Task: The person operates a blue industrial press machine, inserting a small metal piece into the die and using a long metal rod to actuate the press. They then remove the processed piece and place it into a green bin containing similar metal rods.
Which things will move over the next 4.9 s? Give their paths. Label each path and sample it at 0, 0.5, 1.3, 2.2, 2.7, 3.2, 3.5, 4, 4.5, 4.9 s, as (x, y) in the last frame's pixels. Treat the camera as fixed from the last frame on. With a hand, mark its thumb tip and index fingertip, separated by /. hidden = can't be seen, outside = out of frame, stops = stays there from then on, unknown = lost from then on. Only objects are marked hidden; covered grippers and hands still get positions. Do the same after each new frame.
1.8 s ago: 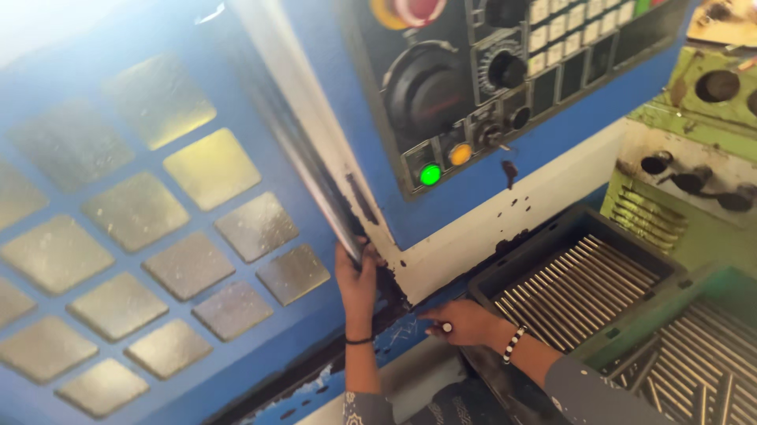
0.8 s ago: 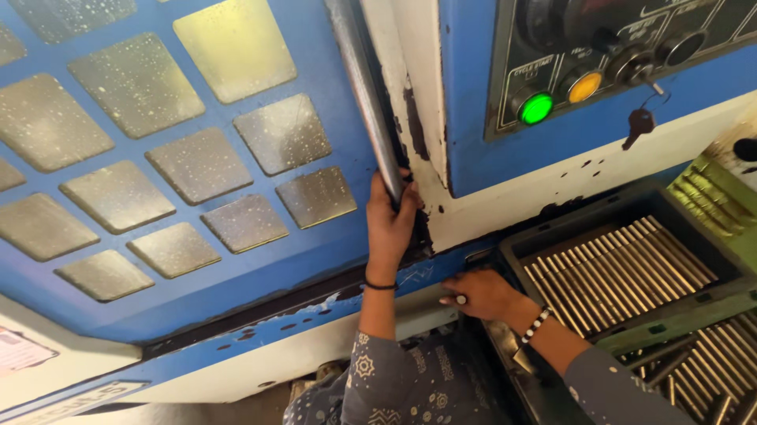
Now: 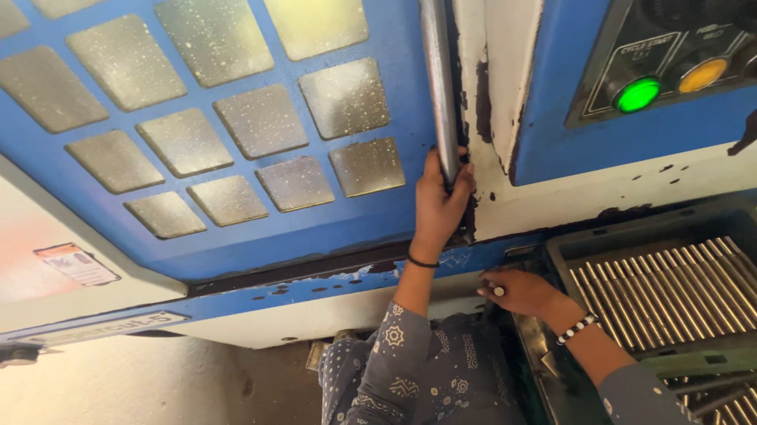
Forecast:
short steel rod: (497, 290) (495, 288) (493, 275) stops
right hand: (481, 293)/(482, 280) (480, 292)/(484, 281) (478, 278)/(489, 276) stops

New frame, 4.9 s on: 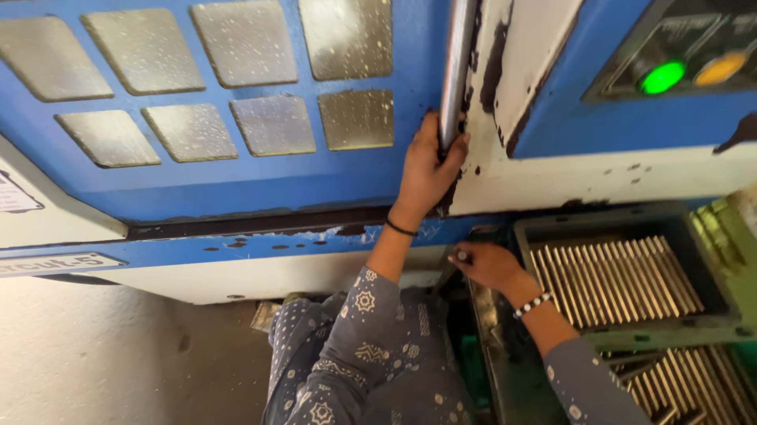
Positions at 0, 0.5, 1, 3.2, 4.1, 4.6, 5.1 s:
left hand: (464, 137)/(457, 116) (464, 145)/(458, 126) (472, 144)/(464, 127) (448, 156)/(432, 166) (455, 155)/(440, 170) (459, 149)/(446, 162) (464, 139)/(448, 128)

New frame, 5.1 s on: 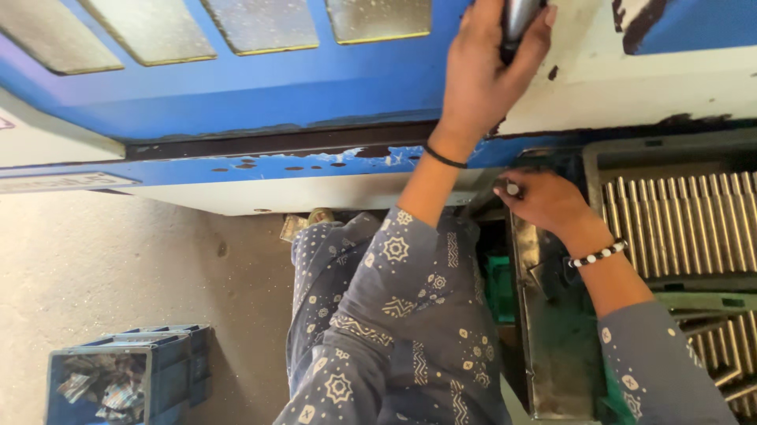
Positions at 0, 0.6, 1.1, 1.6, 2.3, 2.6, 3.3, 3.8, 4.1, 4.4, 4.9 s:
short steel rod: (513, 189) (513, 192) (516, 189) (521, 196) (514, 194) (516, 190) (506, 192) (503, 191) (503, 185) (503, 177) (506, 174)
left hand: (547, 19)/outside (549, 23)/outside (544, 30)/outside (553, 30)/outside (542, 30)/outside (544, 30)/outside (545, 36)/outside stops
right hand: (498, 192)/(501, 181) (496, 197)/(506, 191) (502, 197)/(516, 196) (509, 200)/(511, 189) (508, 196)/(507, 184) (506, 191)/(503, 182) (513, 190)/(509, 182) (514, 197)/(510, 184) (512, 195)/(508, 186) (509, 186)/(512, 179) (506, 181)/(515, 179)

